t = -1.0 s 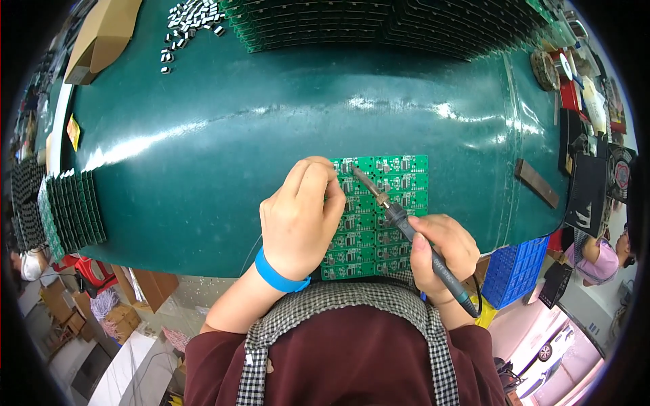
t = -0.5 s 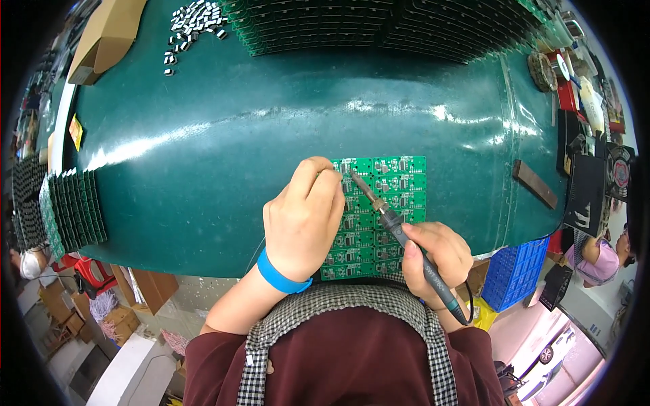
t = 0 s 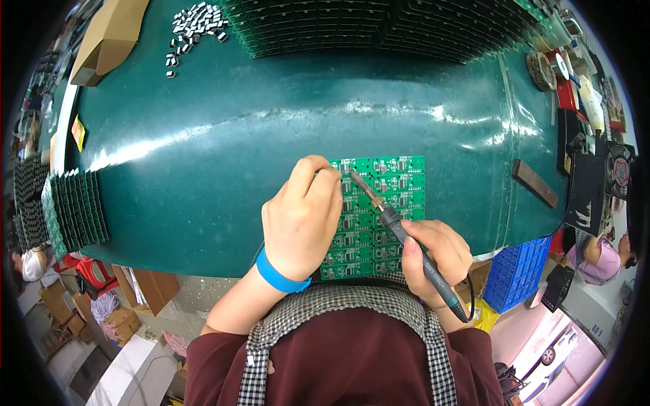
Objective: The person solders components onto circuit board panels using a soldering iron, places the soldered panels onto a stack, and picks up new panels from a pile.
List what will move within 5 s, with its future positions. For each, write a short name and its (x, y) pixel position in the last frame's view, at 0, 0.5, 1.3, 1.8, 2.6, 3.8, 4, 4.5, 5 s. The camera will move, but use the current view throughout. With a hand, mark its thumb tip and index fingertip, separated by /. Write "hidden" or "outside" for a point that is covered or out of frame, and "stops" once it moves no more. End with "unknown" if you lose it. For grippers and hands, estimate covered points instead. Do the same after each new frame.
soldering iron: (401, 233) (405, 253) (407, 264) (401, 266) (403, 275) (406, 284) (405, 285) (406, 295) (402, 299)
thin solder wire: hidden (336, 195) (337, 207) (348, 207) (355, 215) (357, 230) (357, 229) (356, 242) (359, 245)
left hand: (331, 184)/(334, 178) (330, 202)/(334, 196) (331, 210)/(334, 204) (343, 217)/(347, 213) (347, 225)/(349, 220) (345, 236)/(347, 233) (348, 236)/(353, 232) (347, 246)/(348, 244) (352, 249)/(356, 247)
right hand: (402, 237)/(407, 223) (412, 255)/(413, 241) (413, 265)/(412, 254) (406, 269)/(405, 259) (408, 276)/(408, 268) (411, 283)/(411, 275) (408, 285)/(409, 278) (412, 295)/(410, 288) (408, 300)/(407, 293)

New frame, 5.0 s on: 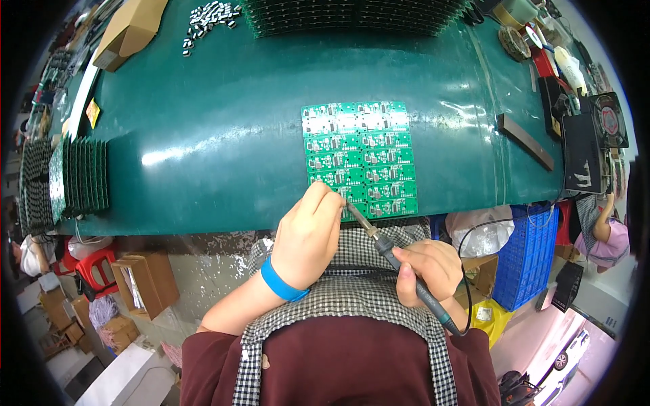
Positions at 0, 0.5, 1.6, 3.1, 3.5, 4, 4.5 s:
soldering iron: (394, 260) (397, 268) (418, 270) (453, 208) (447, 187) (535, 132) outside
green circuit board panel: (362, 161) (362, 161) (362, 161) (366, 172) (362, 145) (70, 152) (74, 172)
thin solder wire: (343, 204) (341, 214) (226, 192) hidden hidden hidden hidden
left hand: (337, 210)/(340, 204) (332, 219)/(331, 215) (221, 203)/(220, 197) (313, 212)/(305, 200) (324, 194)/(314, 163) (48, 198)/(49, 187) (56, 207)/(56, 203)
right hand: (401, 261)/(399, 251) (403, 268)/(400, 258) (433, 278)/(428, 268) (437, 240)/(457, 209) (434, 188)/(439, 161) (531, 87)/(530, 70) outside

